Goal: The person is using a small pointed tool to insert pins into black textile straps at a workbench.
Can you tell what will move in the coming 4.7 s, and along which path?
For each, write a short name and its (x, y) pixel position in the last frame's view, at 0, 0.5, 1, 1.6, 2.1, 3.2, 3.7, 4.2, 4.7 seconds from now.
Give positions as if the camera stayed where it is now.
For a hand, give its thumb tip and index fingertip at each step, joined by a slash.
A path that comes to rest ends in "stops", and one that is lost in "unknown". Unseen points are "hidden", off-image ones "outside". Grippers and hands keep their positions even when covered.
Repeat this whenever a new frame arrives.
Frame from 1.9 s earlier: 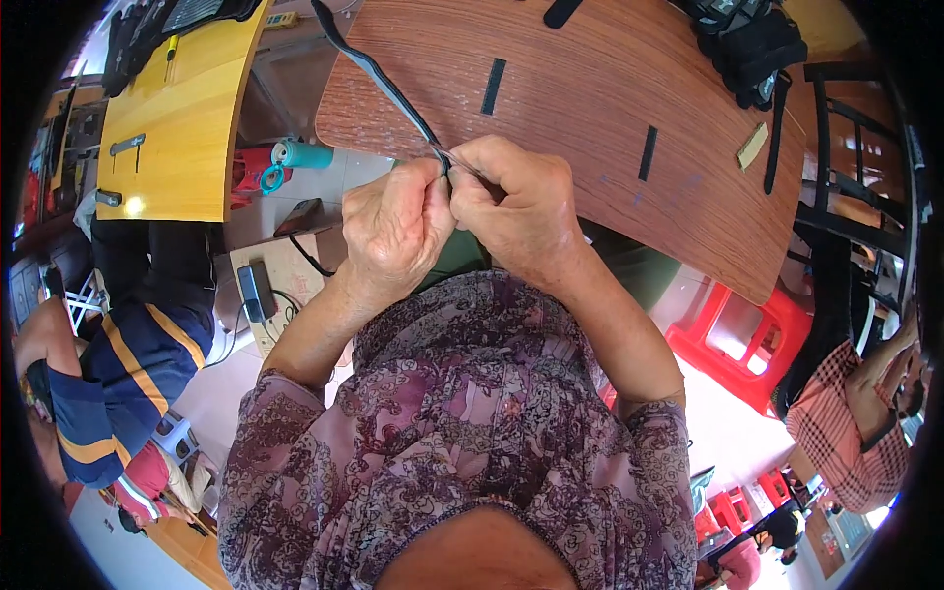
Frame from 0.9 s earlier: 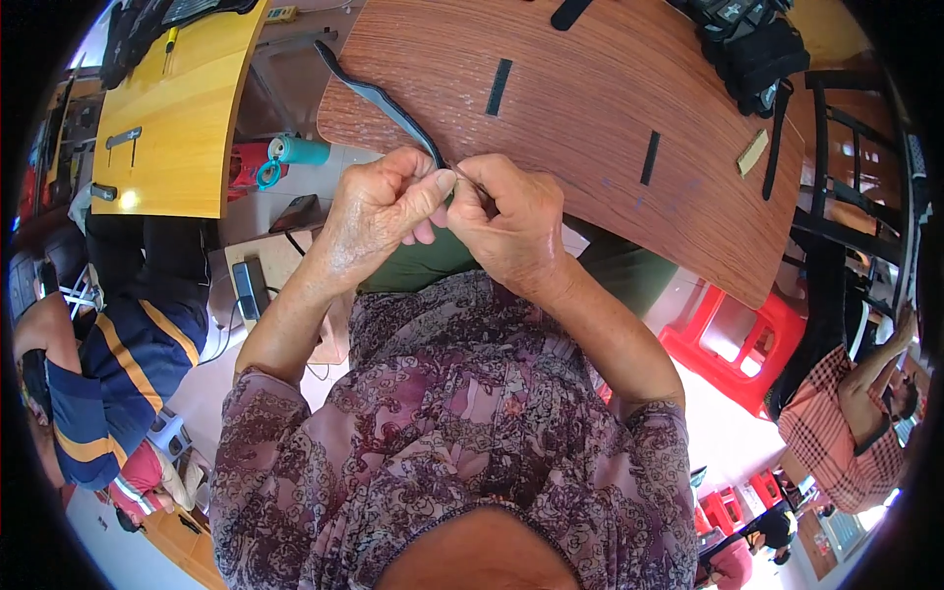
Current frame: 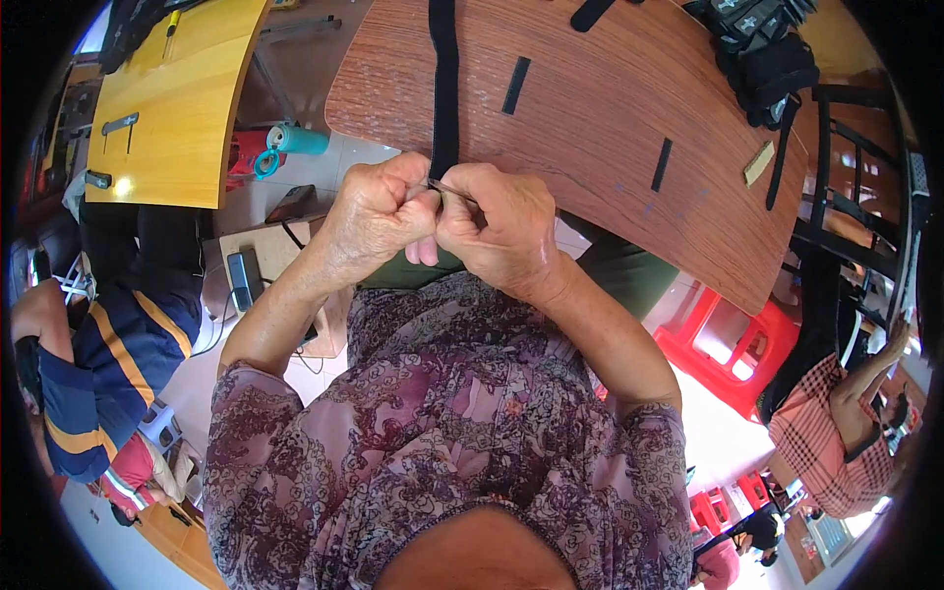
black textile strap with slotted head: (445, 81) (388, 109) (385, 106) (402, 88) (400, 106) (382, 111) (421, 141) (384, 140) (414, 130)
small pointed metal tool: (463, 198) (480, 182) (470, 197) (452, 179) (437, 196) (440, 221) (453, 202) (479, 151) hidden
left hand: (433, 196)/(427, 211) (424, 170)/(435, 190) (428, 200)/(408, 206) (410, 182)/(401, 192) (392, 214)/(377, 223) (394, 233)/(393, 238) (414, 270)/(384, 278) (351, 264)/(328, 273) (370, 247)/(366, 244)
right hand: (447, 198)/(449, 189) (445, 178)/(447, 182) (438, 191)/(440, 192) (426, 187)/(432, 179) (412, 227)/(426, 220) (415, 242)/(425, 209) (415, 242)/(422, 245) (442, 194)/(444, 174) (397, 256)/(404, 242)

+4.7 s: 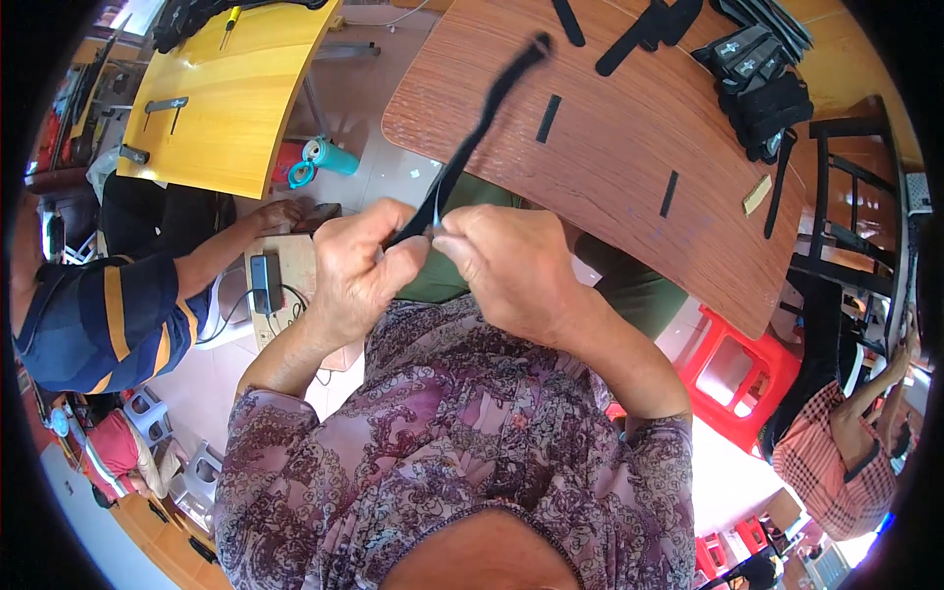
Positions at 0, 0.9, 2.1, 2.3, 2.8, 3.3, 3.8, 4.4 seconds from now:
black textile strap with slotted head: (469, 145) (545, 189) (558, 257) (545, 229) (532, 216) (594, 179) (612, 232) (605, 239)
black textile strap with slotted head: hidden (516, 254) (812, 147) (798, 85) (709, 107) (720, 117) (731, 149) (731, 149)
small pointed metal tool: hidden hidden (833, 207) (835, 170) (746, 181) (746, 190) (715, 231) (684, 241)
left hand: (419, 240)/(415, 238) (478, 293)/(462, 276) (479, 328)/(504, 308) (490, 315)/(501, 288) (506, 311)/(520, 280) (553, 241)/(569, 230) (560, 263)/(566, 244) (583, 255)/(584, 233)
right hand: (442, 250)/(451, 239) (567, 271)/(560, 243) (822, 203)/(834, 200) (830, 175)/(839, 169) (747, 182)/(754, 165) (733, 186)/(740, 169) (675, 227)/(672, 207) (660, 238)/(639, 227)

